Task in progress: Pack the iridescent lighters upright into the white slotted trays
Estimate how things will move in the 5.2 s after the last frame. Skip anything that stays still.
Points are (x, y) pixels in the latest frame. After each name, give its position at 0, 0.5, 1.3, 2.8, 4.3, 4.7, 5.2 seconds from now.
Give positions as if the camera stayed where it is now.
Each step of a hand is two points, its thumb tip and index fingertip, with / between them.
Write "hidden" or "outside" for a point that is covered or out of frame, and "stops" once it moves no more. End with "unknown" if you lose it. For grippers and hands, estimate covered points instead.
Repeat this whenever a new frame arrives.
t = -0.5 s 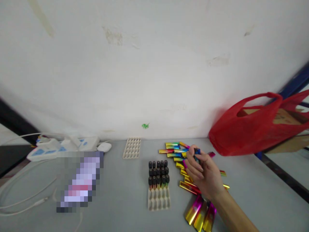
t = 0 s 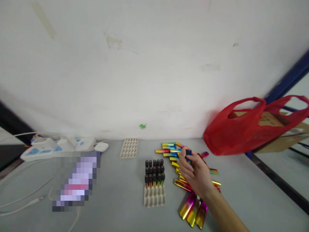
blue-gold iridescent lighter: (188, 157) (183, 159) (178, 168) (174, 174) (173, 172) (151, 201) (150, 197)
right hand: (185, 155)/(185, 158) (181, 151)/(178, 157) (175, 155)/(176, 176) (170, 161)/(174, 182) (173, 172)/(172, 169) (149, 208)/(149, 196) (150, 202)/(146, 192)

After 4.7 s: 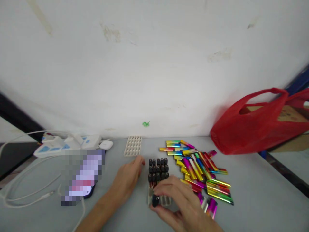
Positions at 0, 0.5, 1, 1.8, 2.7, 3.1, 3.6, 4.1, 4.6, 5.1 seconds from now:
blue-gold iridescent lighter: (155, 200) (155, 195) (153, 193) (151, 189) (149, 186) stops
red-gold iridescent lighter: (190, 185) (190, 185) (190, 185) (190, 185) (179, 173) (181, 158) (182, 156) (183, 157) (184, 162) (182, 164)
left hand: (140, 166)/(144, 168) (141, 160)/(137, 178) (142, 162)/(143, 165) (141, 161)/(145, 159) (150, 213)/(151, 153) (148, 207)/(151, 152) (147, 207)/(150, 152) (145, 209)/(150, 153) stops
right hand: (154, 208)/(154, 196) (154, 201)/(150, 192) (154, 200)/(148, 190) (160, 194)/(151, 189) (173, 163)/(178, 167) (184, 151)/(184, 153) (183, 156)/(182, 153) (181, 160)/(181, 161) (186, 153)/(179, 169) (183, 156)/(180, 177)

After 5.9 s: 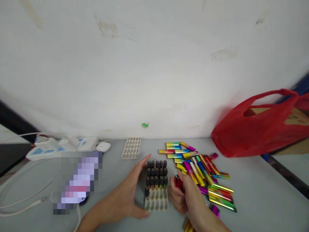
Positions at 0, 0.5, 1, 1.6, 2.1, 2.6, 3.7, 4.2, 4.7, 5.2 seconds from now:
red-gold iridescent lighter: (179, 184) (179, 184) (179, 181) (179, 182) (180, 184) hidden (156, 189) stops
left hand: (147, 217)/(149, 157) (151, 219)/(148, 157) (154, 220)/(147, 155) (154, 219)/(146, 154) (153, 221)/(146, 155) (152, 215)/(146, 154) (152, 210)/(148, 155) stops

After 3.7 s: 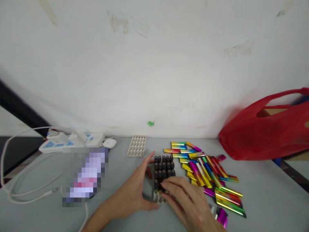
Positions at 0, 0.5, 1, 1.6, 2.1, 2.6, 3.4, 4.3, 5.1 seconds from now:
magenta-gold iridescent lighter: (196, 173) (195, 170) (194, 171) (197, 171) (187, 181) (181, 190) hidden (181, 189) (179, 190)
right hand: (167, 195)/(162, 186) (192, 164)/(194, 162) (190, 163)/(193, 168) (190, 161)/(190, 166) (187, 166)/(182, 193) (177, 173)/(180, 200) unknown

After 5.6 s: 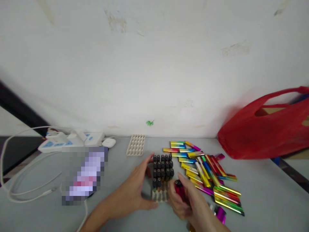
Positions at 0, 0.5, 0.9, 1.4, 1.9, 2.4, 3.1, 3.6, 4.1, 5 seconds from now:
magenta-gold iridescent lighter: (180, 190) (174, 187) (167, 185) (164, 182) stops
magenta-gold iridescent lighter: (195, 218) (195, 218) (195, 218) (195, 218) (195, 218) (190, 225) (214, 156) (200, 152) (189, 169) (189, 181)
right hand: (177, 171)/(177, 199) (172, 191)/(167, 184) (167, 190)/(163, 180) (168, 187)/(164, 178) (192, 209)/(188, 212) (183, 225)/(186, 222) (199, 152)/(200, 151) (194, 153)/(193, 163) (189, 160)/(182, 181) (186, 164)/(190, 192)

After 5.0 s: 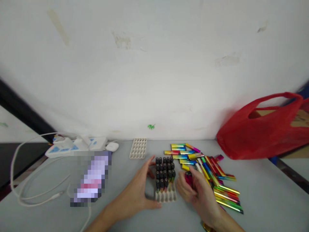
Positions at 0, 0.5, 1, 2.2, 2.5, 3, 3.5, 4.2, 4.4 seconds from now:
magenta-gold iridescent lighter: (189, 180) (191, 179) (187, 184) (185, 186) (184, 187) (181, 189) (181, 191) (183, 186) (182, 186)
right hand: (187, 166)/(191, 192) (190, 164)/(191, 189) (184, 167)/(188, 195) (180, 174)/(185, 198) (181, 173)/(185, 199) (178, 175)/(182, 200) (175, 179)/(180, 201) (180, 173)/(184, 199) (179, 172)/(183, 198)

